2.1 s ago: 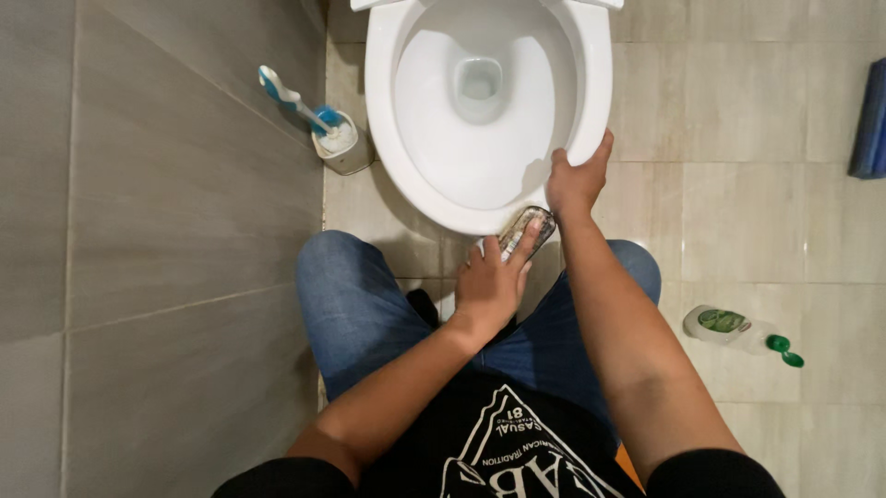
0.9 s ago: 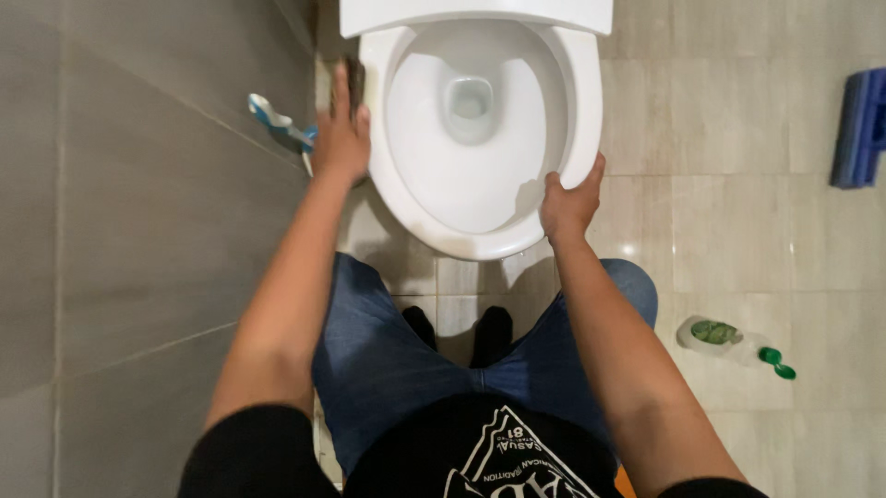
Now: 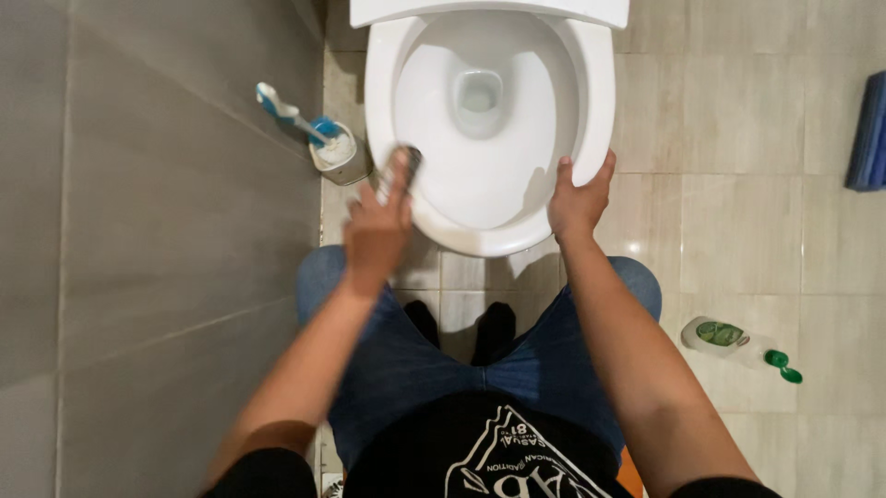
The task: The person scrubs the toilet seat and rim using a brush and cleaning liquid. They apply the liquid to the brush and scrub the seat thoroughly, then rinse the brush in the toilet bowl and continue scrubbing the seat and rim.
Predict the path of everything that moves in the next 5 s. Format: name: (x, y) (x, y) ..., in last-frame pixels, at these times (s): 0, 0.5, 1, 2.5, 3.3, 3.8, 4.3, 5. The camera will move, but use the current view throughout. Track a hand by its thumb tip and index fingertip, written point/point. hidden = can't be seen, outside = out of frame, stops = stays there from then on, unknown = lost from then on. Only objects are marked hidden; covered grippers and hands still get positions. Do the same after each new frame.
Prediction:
wooden scrub brush with white bristles: (396, 177) (388, 25) (385, 172) (419, 242) (374, 190) (371, 177) (361, 108) (361, 59)
left hand: (407, 199)/(405, 157) (393, 59)/(401, 5) (400, 185)/(378, 142) (410, 229)/(384, 226) (372, 185)/(349, 177) (368, 164)/(347, 150) (360, 104)/(345, 89) (353, 36)/(343, 30)
right hand: (566, 160)/(602, 143) (562, 154)/(598, 137) (565, 164)/(600, 149) (563, 156)/(593, 142) stops

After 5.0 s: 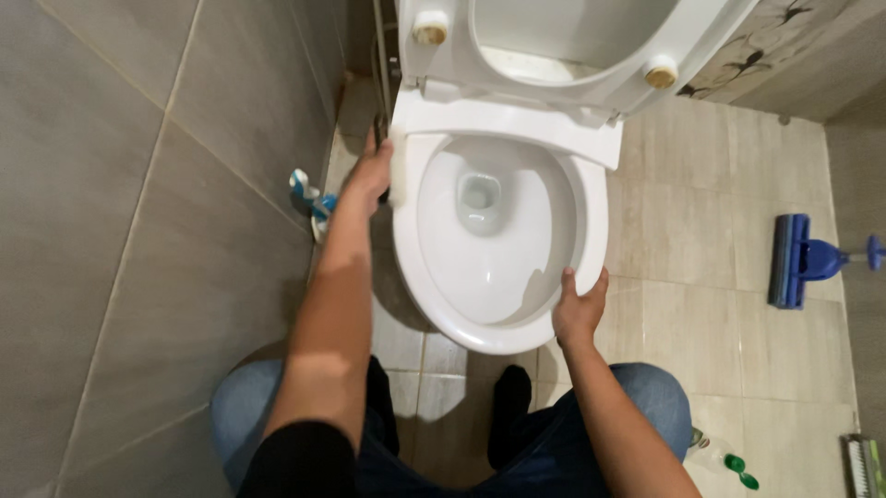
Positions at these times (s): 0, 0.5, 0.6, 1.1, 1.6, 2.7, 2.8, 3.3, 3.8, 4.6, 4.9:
wooden scrub brush with white bristles: (389, 160) (374, 233) (372, 202) (379, 281) (388, 297) (479, 364) (489, 374) (454, 358) (413, 331) (413, 330) (392, 308)
left hand: (386, 143)/(375, 132) (374, 214)/(364, 199) (373, 201)/(358, 183) (381, 273)/(357, 253) (380, 286)/(360, 264) (464, 354)/(427, 358) (472, 359)/(437, 362) (449, 352)/(408, 356) (422, 326)/(378, 315) (417, 324)/(373, 305) (395, 298)/(357, 276)
right hand: (569, 271)/(593, 262) (570, 269)/(595, 259) (571, 270)/(596, 260) (557, 266)/(602, 258) (504, 271)/(511, 249) (573, 263)/(623, 247) (572, 264)/(623, 247) (572, 263)/(623, 245) (577, 265)/(628, 247) (574, 266)/(625, 248) (561, 267)/(619, 245)

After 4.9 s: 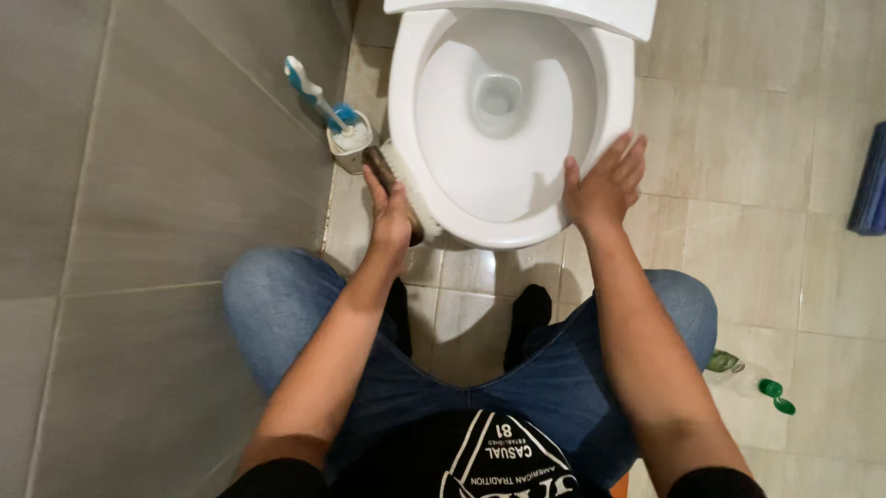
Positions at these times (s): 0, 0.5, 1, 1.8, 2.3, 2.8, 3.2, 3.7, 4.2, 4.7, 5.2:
wooden scrub brush with white bristles: (397, 195) (403, 177) (409, 160) (398, 138) (404, 155) (418, 214) (434, 237) (463, 273) (424, 256) (384, 191) (388, 168)
left hand: (398, 181)/(365, 165) (387, 185)/(414, 188) (445, 227)/(455, 215) (439, 229)/(441, 211) (437, 224)/(437, 207) (367, 216)/(387, 214) (362, 203)/(372, 203) (447, 257)/(460, 270) (418, 239)/(394, 241) (391, 179)/(365, 168) (387, 145)/(368, 136)
right hand: (569, 158)/(630, 129) (421, 222)/(397, 168) (424, 170)/(420, 155) (399, 134)/(403, 122) (406, 143)/(405, 137) (419, 209)/(414, 197) (442, 255)/(445, 250) (480, 312)/(467, 258) (547, 222)/(585, 187) (576, 184)/(630, 180) (573, 181)/(631, 172)

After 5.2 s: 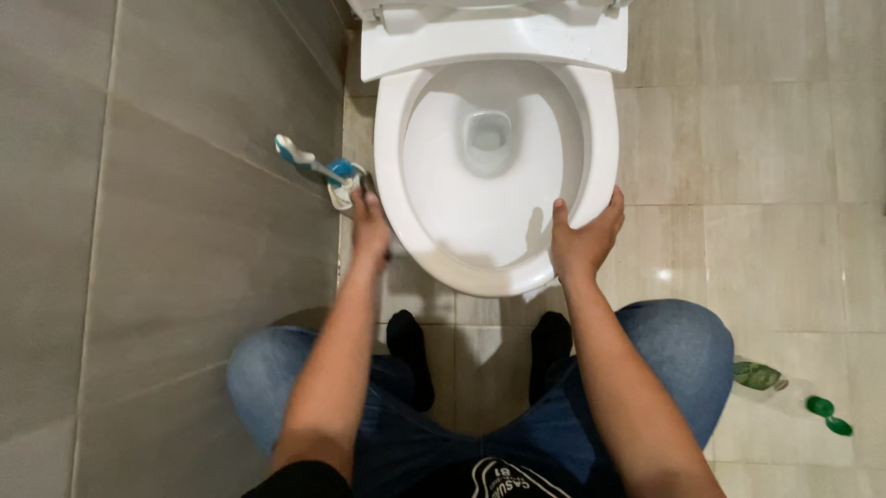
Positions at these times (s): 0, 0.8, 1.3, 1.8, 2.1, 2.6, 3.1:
wooden scrub brush with white bristles: (377, 212) (363, 159) (441, 333) (560, 298) (575, 259) (566, 245) (610, 181)
left hand: (371, 191)/(354, 183) (365, 128)/(354, 121) (439, 311)/(427, 292) (513, 278)/(498, 253) (505, 244)/(487, 247) stops
right hand: (560, 202)/(619, 185) (563, 200)/(619, 180) (565, 206)/(620, 198) (549, 303)/(563, 279) (561, 259)/(594, 233) (548, 261)/(555, 223) (586, 201)/(596, 155)

